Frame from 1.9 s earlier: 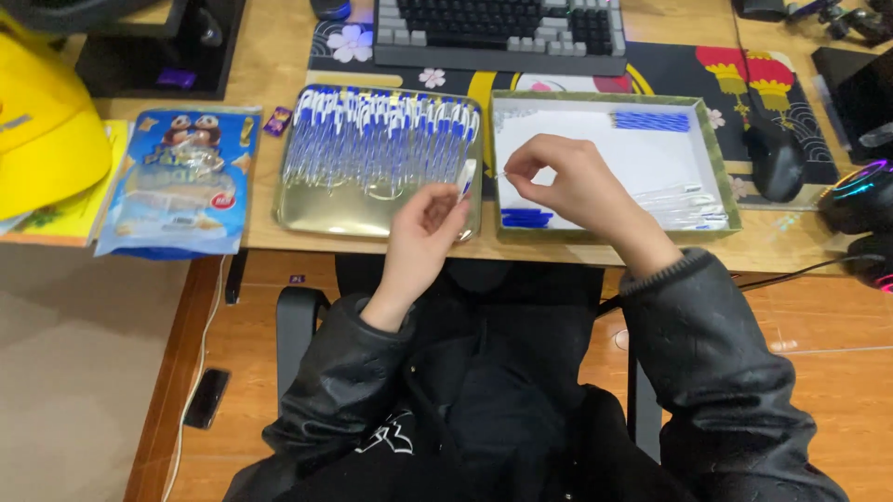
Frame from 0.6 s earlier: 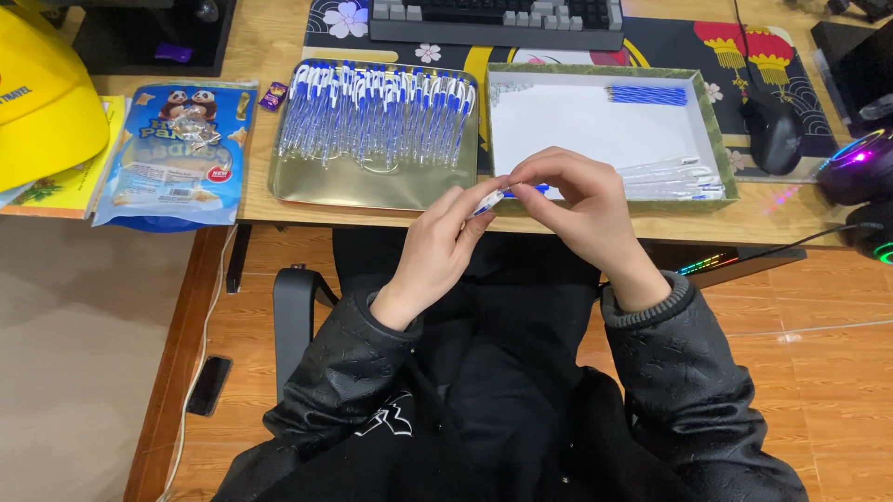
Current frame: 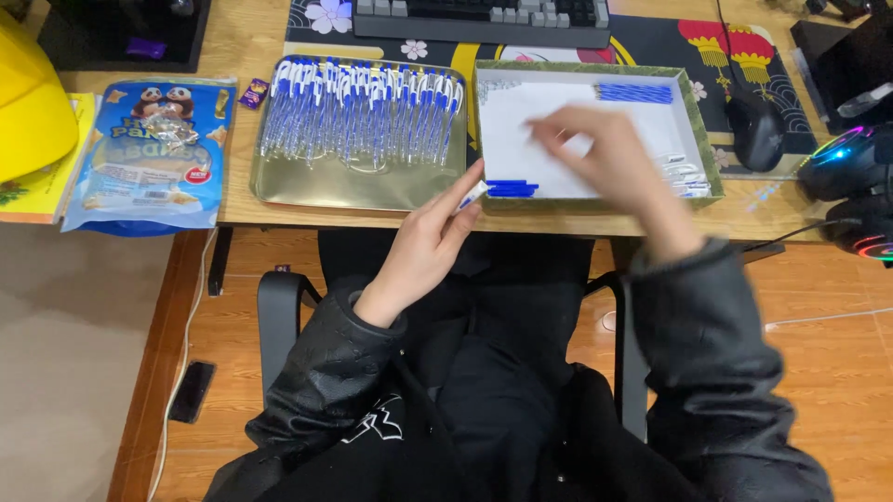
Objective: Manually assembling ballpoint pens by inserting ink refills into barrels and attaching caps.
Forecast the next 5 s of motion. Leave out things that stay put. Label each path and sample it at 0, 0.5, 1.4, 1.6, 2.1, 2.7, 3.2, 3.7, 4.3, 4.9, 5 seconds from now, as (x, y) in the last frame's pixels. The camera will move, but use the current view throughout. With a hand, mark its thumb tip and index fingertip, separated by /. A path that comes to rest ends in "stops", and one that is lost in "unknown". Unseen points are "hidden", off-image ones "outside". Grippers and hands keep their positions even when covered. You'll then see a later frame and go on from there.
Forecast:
clear pen barrel with white clip: (470, 197) (477, 197) (473, 191) (478, 196) (483, 213) (484, 250) (478, 240) (470, 229) stops
thin blue ink refill: hidden hidden hidden hidden (607, 182) (567, 203) (536, 206) hidden hidden hidden hidden
left hand: (474, 212)/(480, 165) (485, 207)/(490, 176) (464, 200)/(478, 186) (468, 201)/(482, 199) (486, 219)/(495, 205) (507, 248)/(517, 232) (498, 235)/(503, 221) (489, 227)/(498, 212) stops
right hand: (537, 137)/(528, 130) (622, 107)/(635, 112) (627, 99)/(625, 95) (625, 81)/(634, 74) (603, 169)/(595, 157) (554, 210)/(556, 188) (515, 213)/(519, 202) (514, 167)/(512, 155) (504, 181)/(506, 170) (511, 184)/(516, 173) (512, 179)/(511, 173)

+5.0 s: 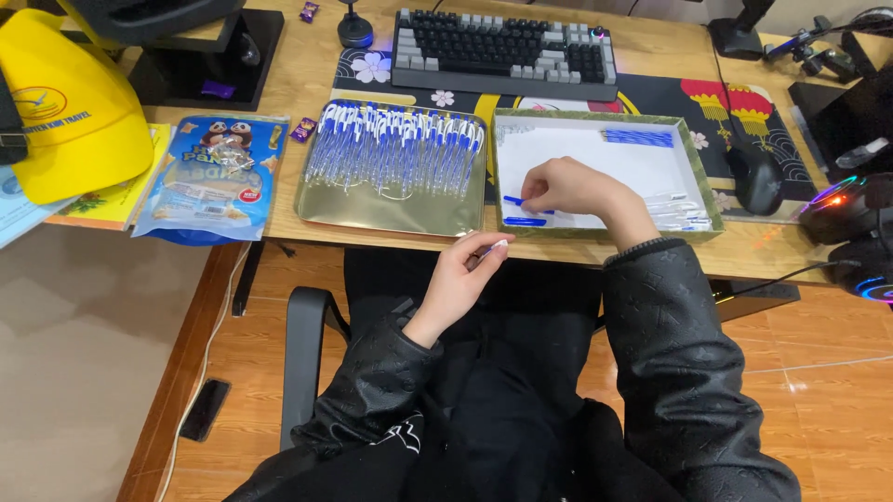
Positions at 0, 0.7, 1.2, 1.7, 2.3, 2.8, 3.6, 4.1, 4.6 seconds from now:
clear pen barrel with white clip: (488, 250) (472, 248) (483, 254) (484, 248) (488, 248) (486, 248) (490, 247) (461, 257) (466, 263)
blue pen plunger cap: hidden (515, 225) (520, 226) (511, 226) (513, 230) (505, 234) (476, 219) (460, 211) hidden
left hand: (504, 246)/(513, 238) (488, 244)/(493, 229) (500, 252)/(499, 231) (493, 248)/(492, 224) (492, 249)/(495, 227) (490, 248)/(492, 224) (490, 252)/(492, 230) (457, 232)/(459, 211) (461, 228)/(465, 200)
right hand: (526, 211)/(525, 206) (520, 242)/(514, 224) (511, 231)/(515, 218) (503, 233)/(506, 224) (502, 238)/(502, 228) (514, 231)/(509, 215) (501, 239)/(498, 233) (472, 280)/(464, 276) (463, 288)/(455, 289)

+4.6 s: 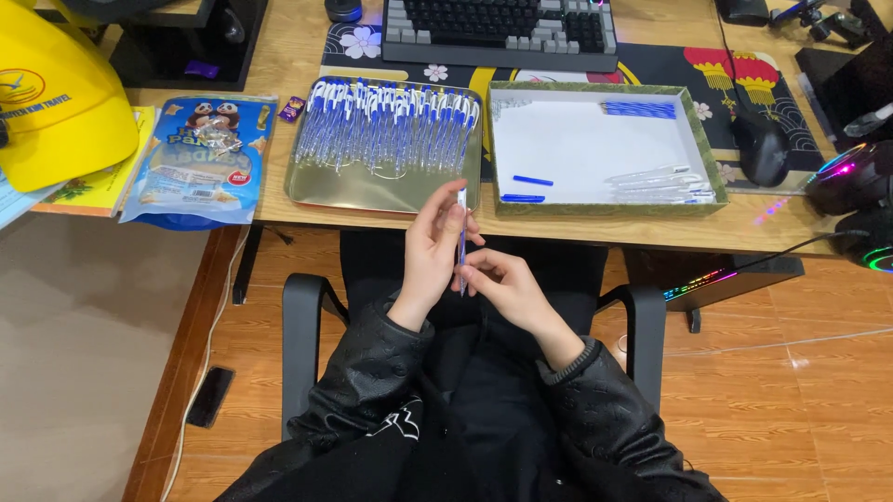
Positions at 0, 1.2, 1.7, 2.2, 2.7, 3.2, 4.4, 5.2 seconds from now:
clear pen barrel with white clip: hidden hidden hidden (466, 180) (415, 188) (425, 190) (464, 191) (479, 217)
left hand: (456, 206)/(460, 178) (344, 98)/(335, 110) (387, 100)/(389, 96) (460, 139)/(479, 152) (402, 151)/(425, 158) (415, 153)/(439, 161) (482, 188)/(484, 187) (502, 217)/(503, 215)
right hand: (459, 268)/(451, 270) (630, 120)/(626, 122) (640, 162)/(634, 167) (474, 202)/(467, 189) (516, 132)/(512, 118) (513, 120)/(511, 115) (498, 189)/(485, 183) (501, 204)/(495, 199)

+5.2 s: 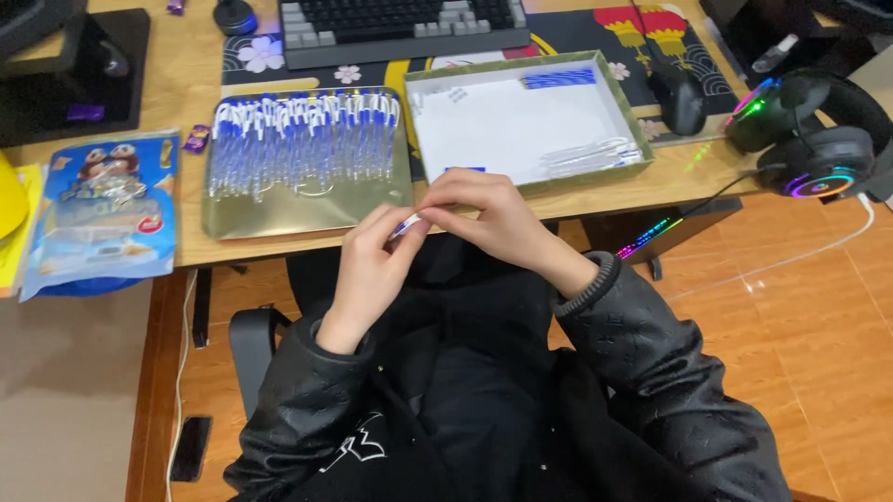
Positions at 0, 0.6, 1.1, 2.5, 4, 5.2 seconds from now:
clear pen barrel with white clip: (405, 227) (402, 218) (410, 217) (417, 240) (395, 218) (409, 235)
blue pen plunger cap: (465, 170) (465, 170) (465, 170) (465, 170) (455, 166) (464, 197)
left hand: (428, 223)/(429, 221) (421, 213)/(430, 200) (428, 215)/(438, 201) (435, 236)/(439, 220) (406, 215)/(407, 196) (424, 229)/(422, 205)
right hand: (421, 212)/(413, 208) (528, 102)/(538, 103) (535, 91)/(534, 95) (453, 204)/(449, 193) (443, 174)/(436, 162) (457, 198)/(451, 195)

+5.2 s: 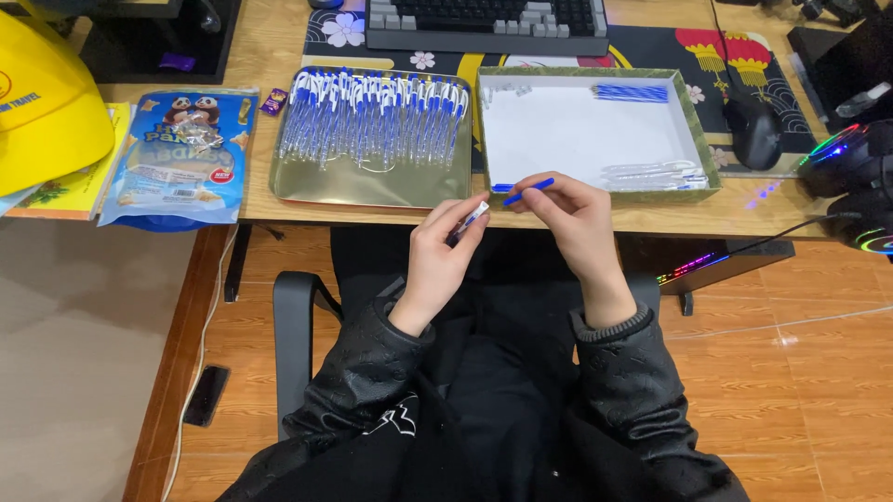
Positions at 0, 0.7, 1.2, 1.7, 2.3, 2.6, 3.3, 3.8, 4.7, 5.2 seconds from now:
clear pen barrel with white clip: (469, 220) (474, 219) (466, 220) (469, 216) (477, 207) (475, 204) (477, 202) (480, 203) (285, 83) hidden
blue pen plunger cap: (529, 191) (506, 192) (495, 195) (487, 202) (500, 192) (499, 193) (501, 188) (506, 188) (291, 55) hidden
left hand: (484, 217)/(487, 193) (485, 220)/(487, 190) (481, 218)/(476, 203) (480, 216)/(476, 205) (476, 215)/(478, 201) (472, 212)/(475, 198) (476, 211)/(476, 194) (478, 213)/(475, 196) (278, 97)/(282, 111) (332, 110)/(320, 109)
right hand: (523, 191)/(517, 188) (495, 199)/(491, 188) (485, 206)/(482, 187) (496, 196)/(492, 196) (509, 190)/(507, 187) (506, 204)/(499, 187) (512, 206)/(503, 181) (527, 204)/(515, 176) (592, 179)/(571, 175) (649, 121)/(618, 134)

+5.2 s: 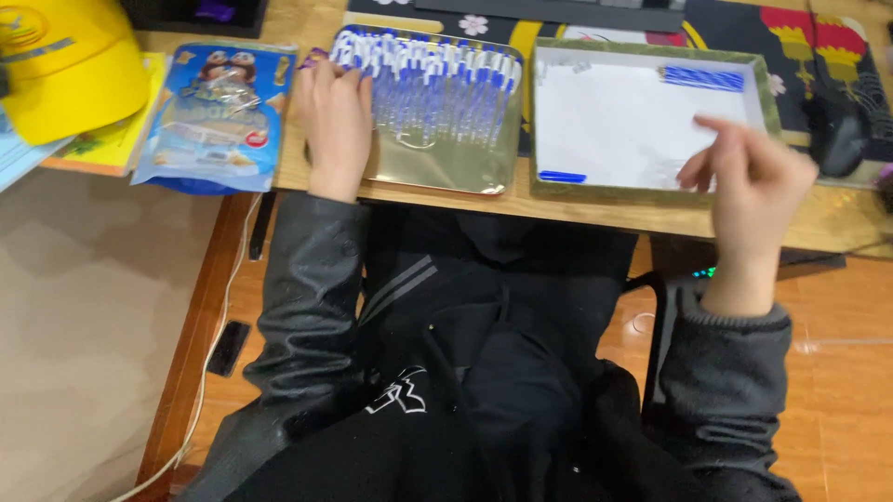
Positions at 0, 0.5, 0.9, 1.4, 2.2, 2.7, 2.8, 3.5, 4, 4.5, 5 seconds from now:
clear pen barrel with white clip: hidden hidden hidden hidden (461, 125) (446, 123) (444, 130) (492, 205) (496, 213) (489, 204) (492, 190)
small metal spring: hidden hidden hidden hidden hidden hidden hidden (545, 129) (528, 200) hidden hidden
left hand: (370, 79)/(357, 76) (355, 72)/(345, 72) (356, 69)/(353, 57) (407, 95)/(413, 85) (440, 142)/(445, 113) (429, 136)/(436, 134) (432, 141)/(438, 134) (510, 213)/(514, 190) (508, 219)/(514, 197) (506, 211)/(508, 189) (506, 200)/(510, 180)
right hand: (730, 120)/(689, 132) (694, 160)/(693, 161) (696, 145)/(689, 151) (702, 101)/(702, 103) (572, 92)/(566, 82) (584, 80)/(556, 71) (582, 90)/(565, 88) (544, 140)/(543, 126) (522, 208)/(525, 198) (560, 168)/(544, 150) (702, 92)/(712, 97)

